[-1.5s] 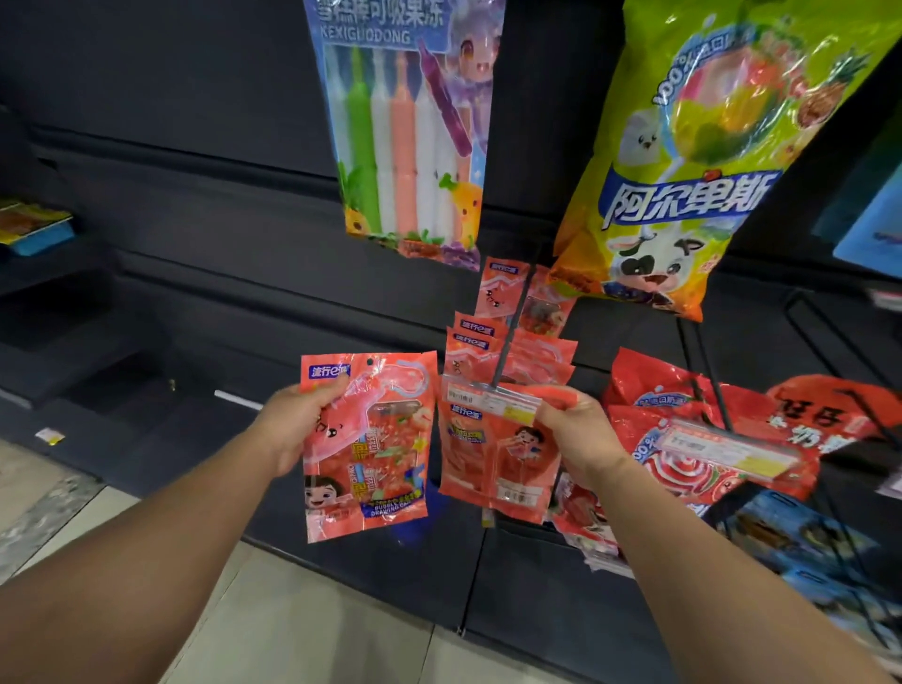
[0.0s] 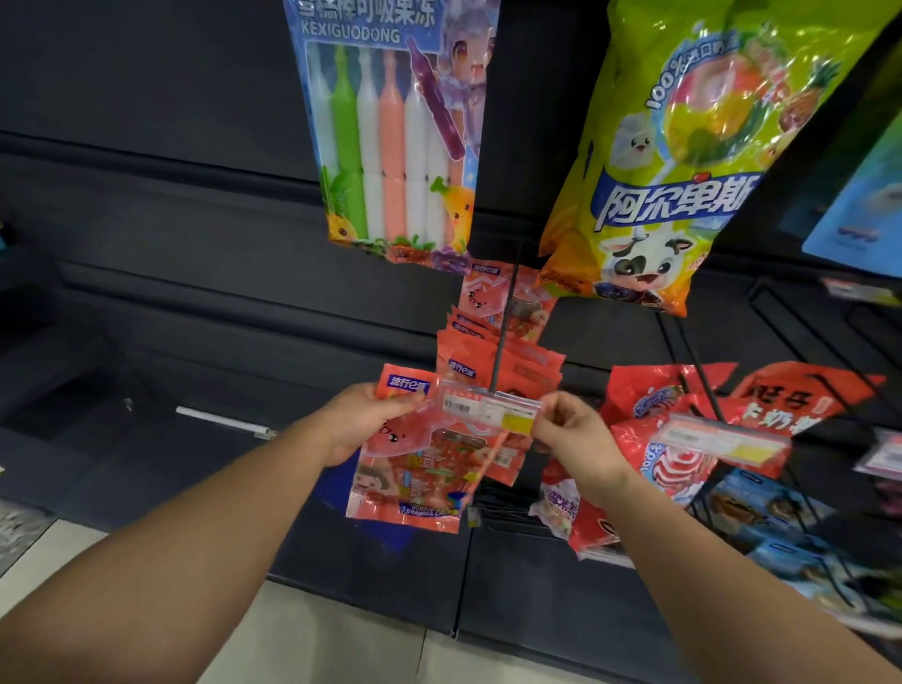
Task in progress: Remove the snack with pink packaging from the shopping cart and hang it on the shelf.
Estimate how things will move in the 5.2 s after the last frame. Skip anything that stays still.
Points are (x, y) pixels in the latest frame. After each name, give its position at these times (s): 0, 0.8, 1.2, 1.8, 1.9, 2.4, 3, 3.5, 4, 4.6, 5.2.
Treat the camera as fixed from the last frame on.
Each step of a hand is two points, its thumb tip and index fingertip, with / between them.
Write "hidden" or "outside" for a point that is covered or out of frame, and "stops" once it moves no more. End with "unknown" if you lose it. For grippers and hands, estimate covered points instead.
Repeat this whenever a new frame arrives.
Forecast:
pink candy bag: (426, 453) (484, 445) (483, 432) (478, 430) (480, 434) (484, 412) (498, 432) stops
left hand: (425, 396)/(427, 403) (444, 389)/(447, 387) (451, 370)/(455, 369) (459, 371)/(459, 369) (458, 369)/(457, 367) (456, 350)/(455, 348) (495, 510)/(475, 491) outside outside outside outside
right hand: (523, 421)/(533, 419) (549, 402)/(545, 406) (544, 381)/(540, 387) (555, 379)/(547, 387) (558, 382)/(550, 390) (551, 365)/(555, 358) (579, 511)/(583, 476) outside outside unknown

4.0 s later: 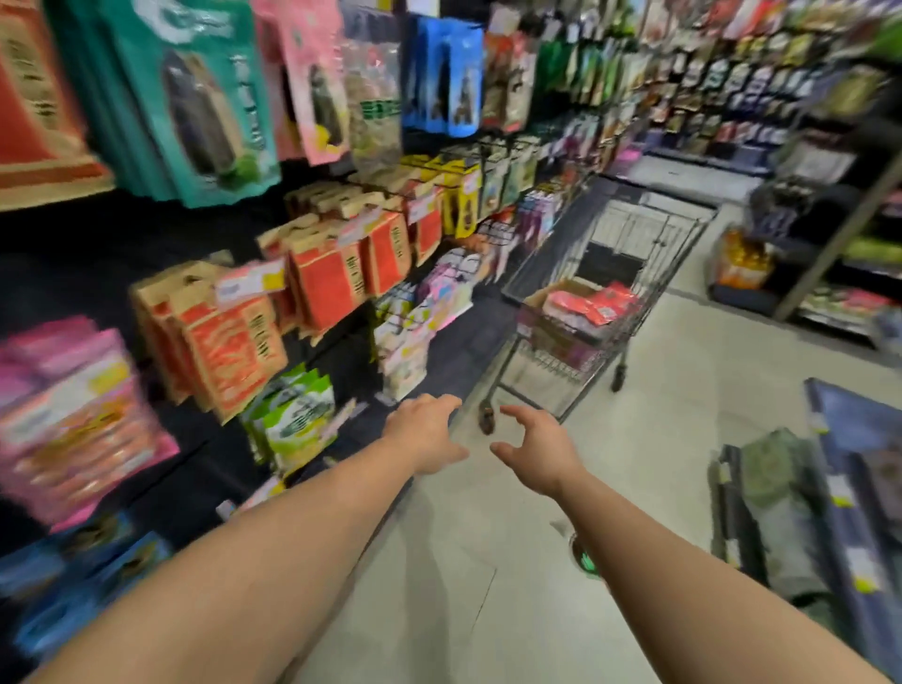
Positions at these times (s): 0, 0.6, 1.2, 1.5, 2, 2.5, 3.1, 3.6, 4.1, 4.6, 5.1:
pink candy bag: (609, 303) (609, 303) (609, 303) (609, 303) (609, 303) (611, 305) (594, 271) (543, 278) (553, 292) (526, 248) (567, 320)
pink candy bag: (569, 305) (569, 305) (569, 305) (569, 305) (569, 305) (569, 305) (569, 305) (578, 305) (564, 289) (546, 270) (547, 362)
left hand: (468, 447)/(457, 396) (556, 320)/(553, 293) (586, 260)/(580, 247) (583, 256)/(577, 246) (583, 279)/(572, 274) (590, 294)/(579, 290) (588, 280)/(583, 273) (553, 277)/(550, 279) (564, 288)/(563, 290) (566, 260)/(557, 267) (629, 308)/(597, 325)
right hand: (491, 442)/(500, 405) (572, 322)/(583, 304) (605, 273)/(608, 263) (605, 267)/(611, 264) (608, 287)/(618, 287) (614, 302)/(632, 311) (594, 264)/(594, 270) (584, 309)/(588, 304) (585, 292)/(577, 285) (588, 287)/(567, 281) (595, 323)/(559, 294)

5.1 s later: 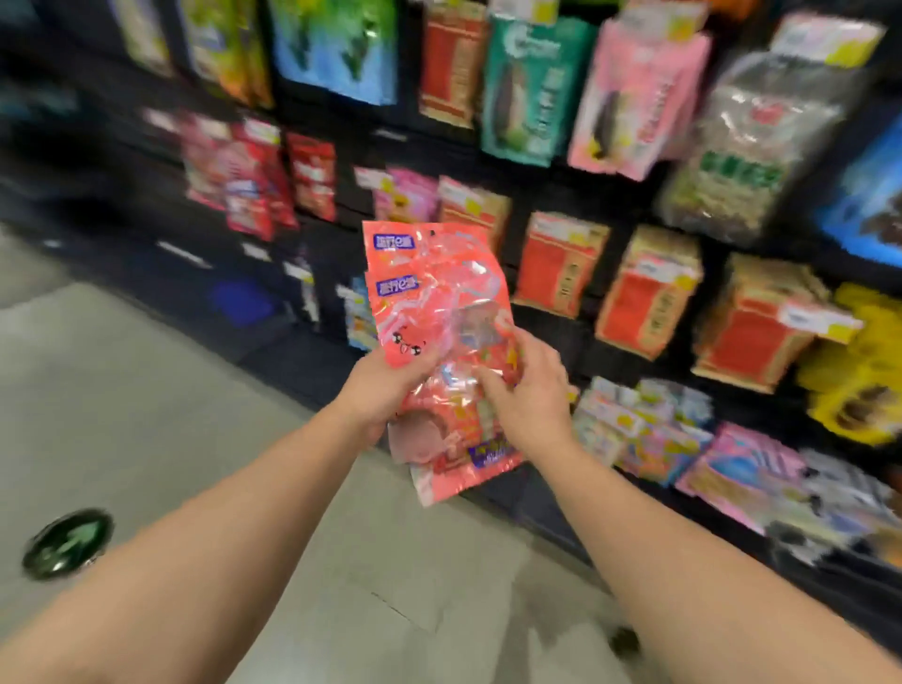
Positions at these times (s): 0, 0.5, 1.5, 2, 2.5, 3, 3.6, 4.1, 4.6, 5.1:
pink candy bag: (416, 289) (222, 226) outside (52, 152) (129, 183) (142, 160) (148, 154) (144, 157) (138, 154) (164, 157)
pink candy bag: (451, 374) (257, 302) outside (76, 148) (135, 149) (137, 126) (122, 109) (121, 98) (123, 75) (123, 75)
left hand: (451, 344)/(448, 347) (232, 273)/(236, 279) outside (52, 125)/(58, 134) (118, 152)/(126, 160) (131, 127)/(137, 139) (140, 123)/(146, 134) (136, 126)/(143, 139) (135, 124)/(149, 145) (163, 136)/(172, 145)
right hand: (476, 371)/(505, 332) (272, 251)/(275, 245) (17, 143)/(27, 153) (108, 141)/(113, 146) (172, 155)/(176, 162) (188, 148)/(187, 148) (188, 137)/(183, 137) (195, 127)/(190, 132) (200, 158)/(209, 161) (185, 139)/(183, 141)

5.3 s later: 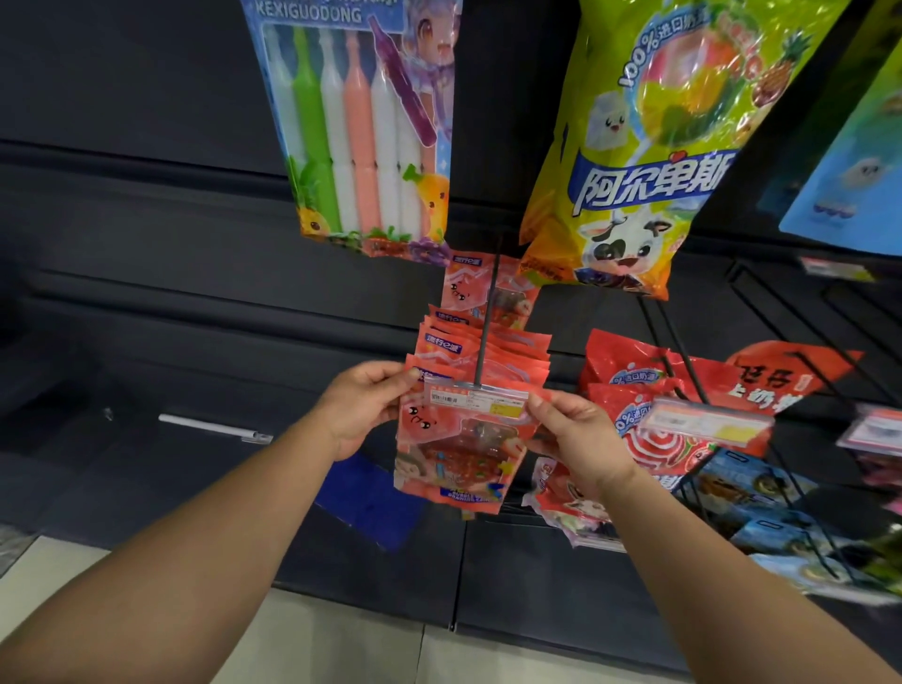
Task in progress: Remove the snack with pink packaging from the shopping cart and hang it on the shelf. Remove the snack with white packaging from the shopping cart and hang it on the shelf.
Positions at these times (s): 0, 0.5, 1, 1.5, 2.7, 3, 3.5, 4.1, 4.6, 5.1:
pink candy bag: (462, 437) (467, 428) (471, 415) stops
left hand: (418, 374)/(422, 377) (421, 365)/(425, 367) (431, 345)/(428, 351) (436, 412)/(411, 397) outside outside unknown
right hand: (526, 399)/(513, 399) (527, 386)/(517, 398) (531, 360)/(520, 363) (518, 430)/(549, 407) outside outside unknown

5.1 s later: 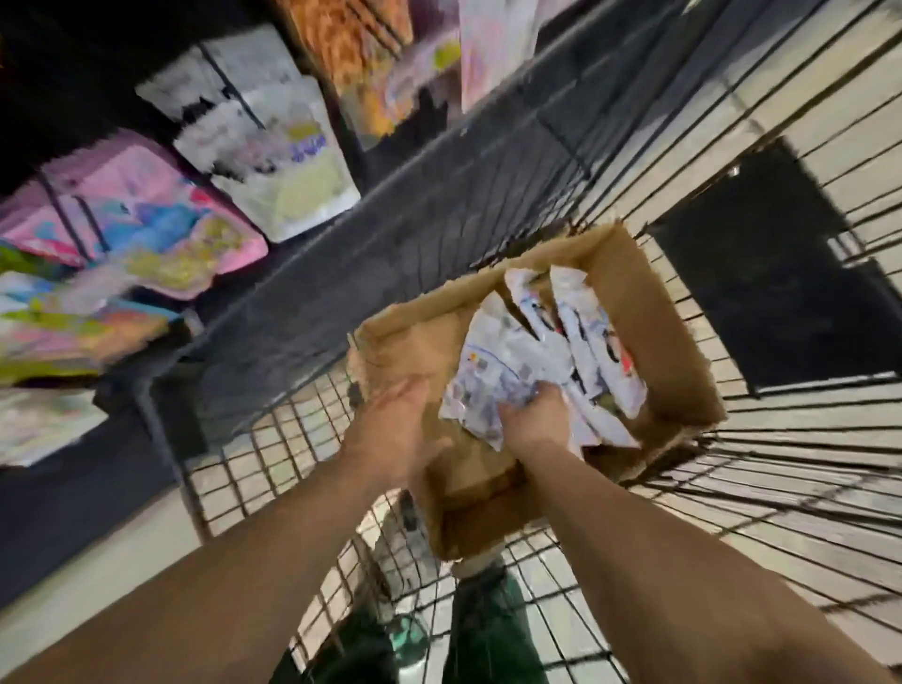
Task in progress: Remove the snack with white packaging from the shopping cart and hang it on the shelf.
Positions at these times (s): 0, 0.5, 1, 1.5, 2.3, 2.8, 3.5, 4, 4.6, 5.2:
white White Rabbit candy bag: (490, 372) (484, 375) (456, 421) (467, 433) outside hidden hidden hidden hidden hidden
white White Rabbit candy bag: hidden (553, 408) (553, 408) (528, 403) hidden hidden hidden hidden hidden hidden
left hand: (455, 435)/(433, 367) (454, 401)/(437, 360) (473, 392)/(456, 374) (455, 392)/(459, 398) outside unknown
right hand: (504, 402)/(532, 390) (508, 387)/(521, 377) (450, 437)/(442, 436) (505, 432)/(514, 403) outside unknown

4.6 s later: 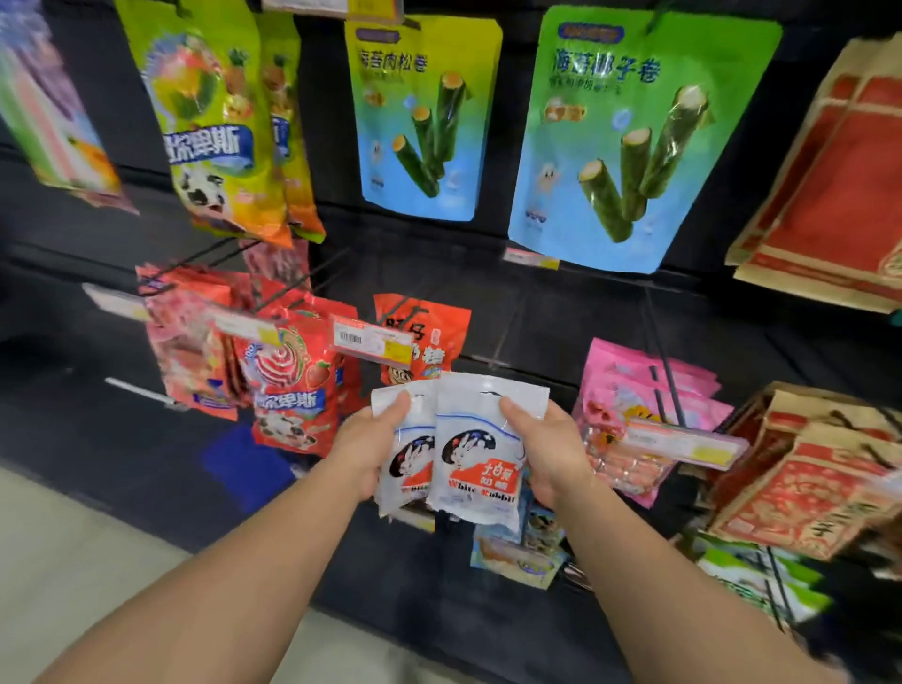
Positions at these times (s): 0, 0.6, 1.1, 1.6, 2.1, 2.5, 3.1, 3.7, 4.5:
white White Rabbit candy bag: (407, 451) (403, 451) (423, 463) (487, 423) (484, 410) (484, 406) (499, 376) (499, 378) hidden
white White Rabbit candy bag: (483, 451) (487, 423) (488, 398) (490, 339) (490, 339) (490, 339) (490, 339) hidden hidden
left hand: (410, 394)/(414, 409) (394, 399)/(396, 412) (410, 417)/(417, 424) (481, 372)/(482, 378) (483, 366)/(485, 372) (479, 367)/(484, 372) (490, 347)/(480, 347) (542, 481)/(514, 456) outside
right hand: (498, 403)/(497, 397) (499, 374)/(501, 370) (505, 363)/(519, 364) (515, 394)/(510, 385) (514, 371)/(510, 371) (520, 377)/(514, 380) (525, 350)/(527, 355) (561, 491)/(579, 468) unknown

